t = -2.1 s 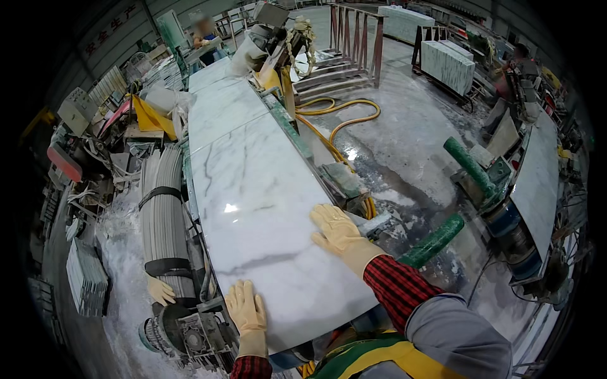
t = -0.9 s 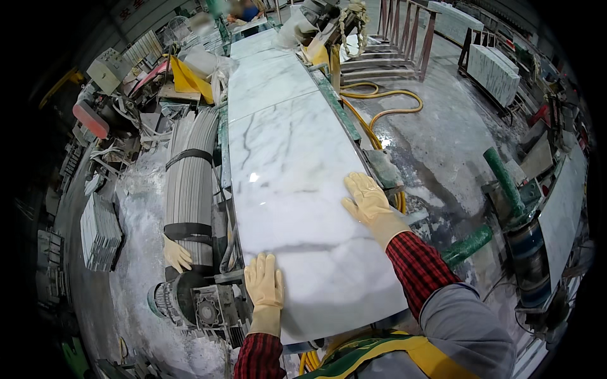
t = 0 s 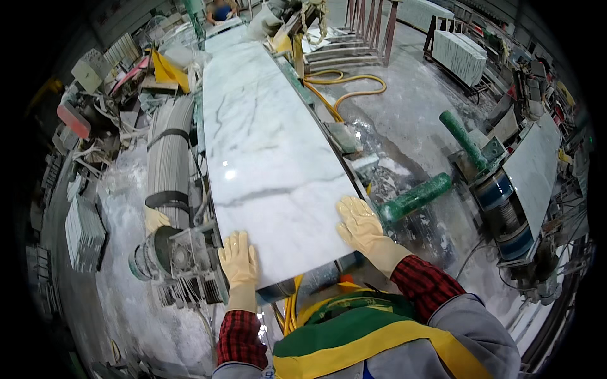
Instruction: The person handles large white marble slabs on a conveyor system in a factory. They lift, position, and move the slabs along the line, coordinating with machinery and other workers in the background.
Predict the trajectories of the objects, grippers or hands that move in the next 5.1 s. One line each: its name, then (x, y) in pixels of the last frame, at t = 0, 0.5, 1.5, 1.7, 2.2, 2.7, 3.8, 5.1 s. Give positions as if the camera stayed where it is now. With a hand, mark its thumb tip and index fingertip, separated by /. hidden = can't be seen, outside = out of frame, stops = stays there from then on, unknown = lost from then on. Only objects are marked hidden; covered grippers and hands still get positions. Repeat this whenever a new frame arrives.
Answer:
white marble slab with one thick grey vein: (280, 208) (285, 210) (286, 213) (287, 213) (289, 216) (289, 218) (289, 225) (290, 226)
left hand: (251, 247)/(242, 233) (253, 253)/(244, 238) (257, 256)/(247, 242) (257, 257)/(248, 242) (257, 260)/(248, 246) (258, 263)/(249, 249) (263, 273)/(252, 258) (256, 250)/(252, 232)
right hand: (340, 226)/(340, 204) (345, 232)/(344, 210) (350, 236)/(347, 218) (349, 238)/(347, 218) (351, 240)/(348, 222) (352, 244)/(350, 224) (356, 253)/(353, 237) (352, 264)/(352, 250)

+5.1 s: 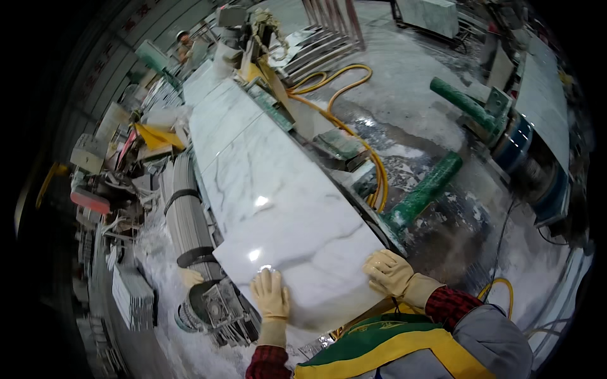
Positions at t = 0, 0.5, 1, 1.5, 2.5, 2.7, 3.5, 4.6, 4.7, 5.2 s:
white marble slab with one thick grey vein: (303, 261) (307, 254) (318, 254) (327, 247) (493, 138) (512, 130) (517, 182) (526, 170) stops
left hand: (281, 287)/(273, 273) (248, 224)/(245, 231) (250, 223)/(249, 227) (250, 218)/(240, 220) (412, 104)/(396, 119) (436, 114)/(427, 130) (485, 152)/(469, 157) (492, 143)/(478, 147) (489, 143)/(476, 147) (493, 143)/(481, 147)
right hand: (372, 281)/(367, 269) (379, 277)/(375, 268) (379, 295)/(372, 292) (373, 286)/(369, 283) (528, 190)/(521, 187) (552, 167)/(551, 171) (542, 212)/(542, 212) (539, 229)/(535, 233) (539, 226)/(535, 231) (543, 225)/(542, 231)

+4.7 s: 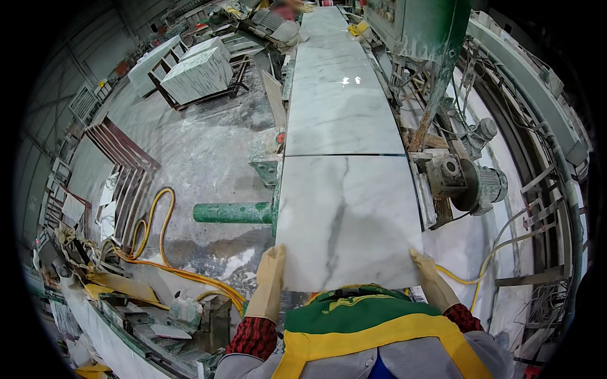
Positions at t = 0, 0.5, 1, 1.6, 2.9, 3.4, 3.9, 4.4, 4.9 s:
white marble slab with one thick grey vein: (349, 220) (352, 211) (352, 197) (351, 169) (351, 194) (353, 195) (350, 195) (344, 194) (342, 193)
left hand: (282, 247)/(275, 252) (286, 241)/(281, 247) (330, 208)/(324, 186) (332, 192)/(327, 173) (284, 248)/(280, 237) (273, 248)/(274, 245) (273, 246)/(276, 242) (290, 251)/(296, 250) (262, 268)/(267, 265)
right hand: (409, 251)/(408, 251) (414, 245)/(417, 245) (377, 189)/(386, 167) (370, 151)/(379, 133) (309, 268)/(303, 247) (325, 255)/(318, 247) (403, 249)/(403, 245) (315, 247)/(312, 236) (318, 245)/(312, 235)

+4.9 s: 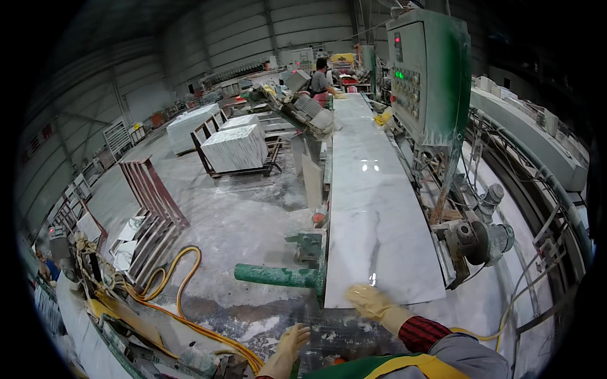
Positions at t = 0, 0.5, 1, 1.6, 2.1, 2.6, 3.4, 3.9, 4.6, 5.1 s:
white marble slab with one thick grey vein: (381, 254) (385, 265) (378, 273) stops
left hand: (299, 325)/(301, 325) outside outside unknown
right hand: (354, 305)/(349, 296) (430, 287)/(426, 284) (431, 319)/(430, 314) outside outside outside outside stops

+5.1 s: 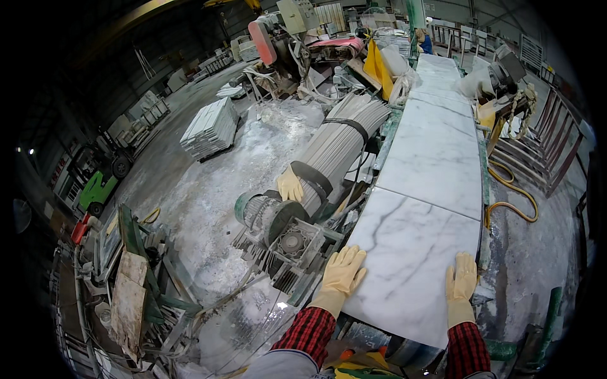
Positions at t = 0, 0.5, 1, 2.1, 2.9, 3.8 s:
white marble slab with thin branching veins: (412, 262) (411, 266) (411, 267) (409, 275) (401, 276) (403, 287)
left hand: (363, 269)/(362, 252) (363, 270)/(362, 253) (361, 269)/(360, 252) (357, 271)/(356, 255) (349, 270)/(351, 254) (376, 275)/(387, 260)
right hand: (452, 269)/(460, 255) (452, 272)/(460, 257) (452, 270)/(460, 257) (458, 244)/(465, 231) (447, 274)/(456, 260) (424, 353)/(438, 344)

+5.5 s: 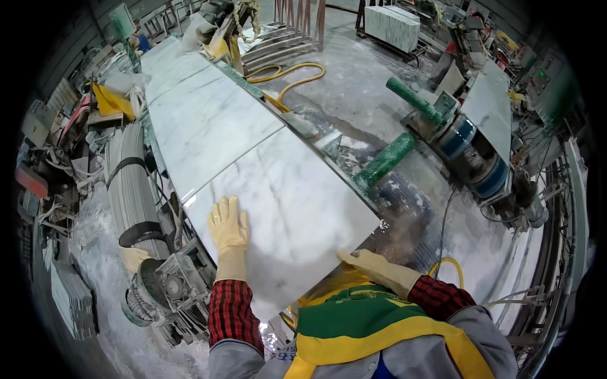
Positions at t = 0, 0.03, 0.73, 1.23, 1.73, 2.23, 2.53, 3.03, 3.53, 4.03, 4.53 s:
white marble slab with thin branching veins: (280, 216) (280, 216) (277, 220) (278, 209) (319, 189) (451, 148) (458, 179) (465, 179) (468, 170) (470, 161) (467, 161)
left hand: (243, 214)/(232, 198) (244, 214)/(233, 198) (225, 175)/(216, 179) (215, 164)/(203, 172) (227, 161)/(206, 173) (383, 123)/(378, 142) (415, 148)/(409, 161) (438, 145)/(427, 148) (438, 135)/(425, 142) (438, 130)/(429, 139) (436, 128)/(426, 136)
right hand: (339, 255)/(345, 264) (339, 256)/(347, 264) (337, 262)/(344, 266) (323, 248)/(316, 255) (361, 245)/(355, 247) (484, 174)/(480, 169) (489, 191)/(487, 195) (489, 199)/(487, 203) (489, 215)/(481, 215) (489, 205)/(483, 208) (484, 210)/(480, 210)

